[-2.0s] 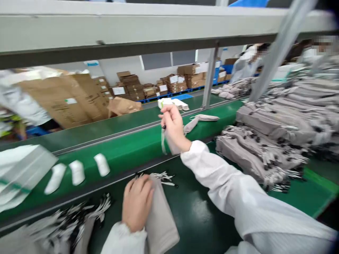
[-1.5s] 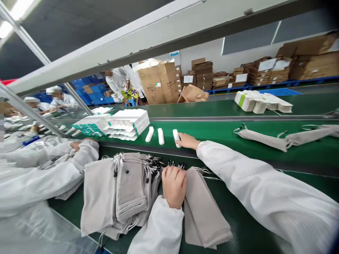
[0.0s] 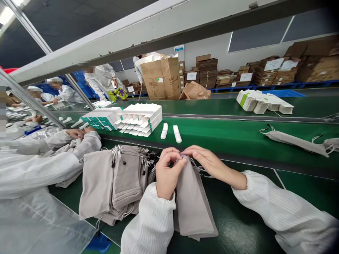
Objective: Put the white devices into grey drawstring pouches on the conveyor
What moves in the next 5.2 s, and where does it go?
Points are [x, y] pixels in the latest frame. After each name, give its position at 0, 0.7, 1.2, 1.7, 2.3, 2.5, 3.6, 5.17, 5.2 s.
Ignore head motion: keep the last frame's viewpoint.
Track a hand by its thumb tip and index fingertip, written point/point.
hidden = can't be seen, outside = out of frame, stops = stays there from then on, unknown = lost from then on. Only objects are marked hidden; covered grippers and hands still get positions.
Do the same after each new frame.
white handheld device: [177, 133] [177, 133] [177, 133] [193, 133] [205, 149] [199, 152] hidden hidden hidden
grey drawstring pouch: [192, 198] [185, 212] [237, 137] [260, 137] stops
grey drawstring pouch: hidden [185, 208] [185, 208] [185, 208] [198, 211] [191, 210] [277, 132] stops
grey drawstring pouch: hidden hidden [210, 221] [210, 221] [210, 221] [210, 221] [210, 221] [252, 164] [258, 158]
left hand: [186, 161]/[183, 163] [166, 152]/[161, 156] [177, 177]/[179, 174] [174, 173]/[177, 179] [195, 177]/[191, 180] [197, 174]/[192, 178] [182, 177]/[185, 176] unknown
right hand: [192, 153]/[183, 156] [199, 185]/[192, 180] [240, 107]/[242, 98] [200, 137]/[197, 130] [199, 149]/[214, 124] [196, 154]/[199, 135] [230, 116]/[232, 107] [277, 119]/[282, 119] [293, 111]/[297, 112]

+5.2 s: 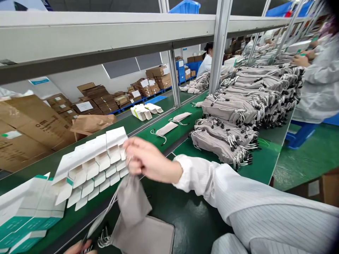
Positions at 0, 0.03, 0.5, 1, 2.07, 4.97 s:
grey drawstring pouch: [132, 201] [136, 187] [170, 130] [170, 130] [170, 130] hidden
grey drawstring pouch: hidden hidden hidden hidden [198, 149] outside
right hand: [125, 150]/[127, 148] [130, 139]/[132, 139] [127, 156]/[120, 152] [230, 155]/[228, 147] [247, 149]/[243, 150] [190, 185]/[186, 183]

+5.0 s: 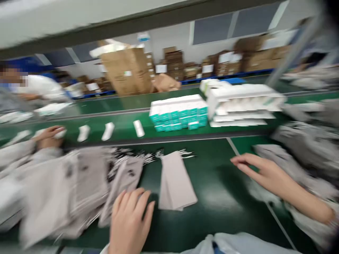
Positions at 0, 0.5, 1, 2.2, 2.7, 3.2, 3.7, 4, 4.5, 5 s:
white handheld device: [139, 128] [139, 128] [139, 128] [139, 128] [165, 127] hidden hidden hidden hidden hidden
white handheld device: [108, 131] [108, 131] [108, 131] [108, 131] [108, 131] [108, 131] [108, 131] [108, 131] [158, 123] [177, 134]
grey drawstring pouch: hidden [283, 154] [255, 132] [178, 179] [178, 179] [176, 180] [171, 181] [185, 133] [197, 109] [197, 109]
right hand: [240, 166]/[234, 163] [308, 171]/[299, 154] [287, 150]/[275, 136] [197, 147]/[191, 148] [171, 127]/[166, 125] unknown

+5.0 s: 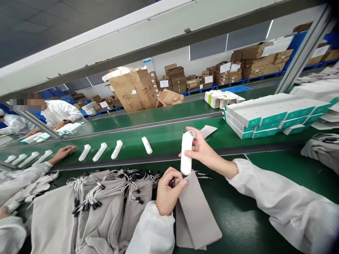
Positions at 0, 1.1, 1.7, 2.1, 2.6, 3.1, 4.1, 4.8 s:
white handheld device: [147, 145] [160, 146] [177, 145] hidden hidden hidden hidden hidden
white handheld device: [117, 150] [117, 150] [117, 150] [117, 150] [117, 150] [152, 146] hidden hidden
grey drawstring pouch: [199, 210] outside stops
grey drawstring pouch: [184, 229] [184, 229] [179, 202] [180, 218] [212, 151] [300, 115] stops
grey drawstring pouch: hidden hidden hidden hidden [194, 205] [194, 205] [205, 210] [220, 127]
left hand: [186, 180]/[183, 184] [177, 182]/[181, 176] [184, 182]/[180, 184] [191, 179]/[183, 180] [176, 173]/[175, 168] [179, 176]/[181, 178] [185, 175]/[183, 177] [176, 168]/[168, 161]
right hand: [183, 152]/[185, 130] [158, 146]/[157, 139] [172, 141]/[174, 125] unknown

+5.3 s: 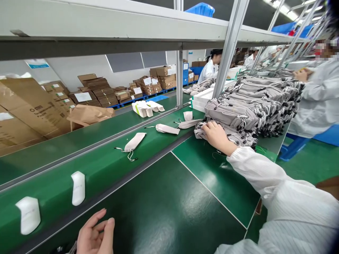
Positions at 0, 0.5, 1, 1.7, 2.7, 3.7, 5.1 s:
white handheld device: [78, 188] [78, 188] [78, 188] [78, 188] [78, 188] [134, 153] hidden
bunch of grey drawstring pouches: [225, 133] [223, 134] [223, 134] [223, 134] [169, 154] [156, 248] [156, 248]
right hand: [208, 133]/[204, 129] [207, 137]/[202, 132] [207, 135]/[201, 133] [205, 134]/[201, 133] [169, 156]/[159, 141] [141, 154]/[135, 151] [133, 202]/[135, 199]

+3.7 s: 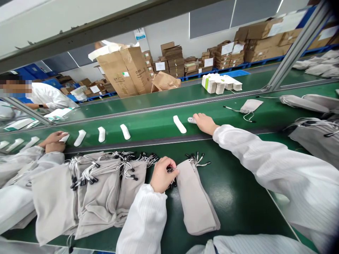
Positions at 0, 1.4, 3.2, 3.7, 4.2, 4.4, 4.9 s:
white handheld device: [125, 131] [125, 131] [125, 131] [125, 131] [173, 119] [171, 123] [186, 132]
grey drawstring pouch: [195, 196] [194, 185] [275, 100] stops
grey drawstring pouch: hidden hidden [199, 200] [241, 130] [245, 110] stops
left hand: [176, 170]/[175, 170] [169, 154]/[162, 157] [181, 161]/[176, 166] unknown
right hand: [199, 122]/[195, 118] [203, 146]/[203, 146] [190, 159]/[186, 164] [222, 92]/[215, 89] [175, 125]/[178, 122] [177, 125]/[176, 122] [184, 135]/[187, 121]

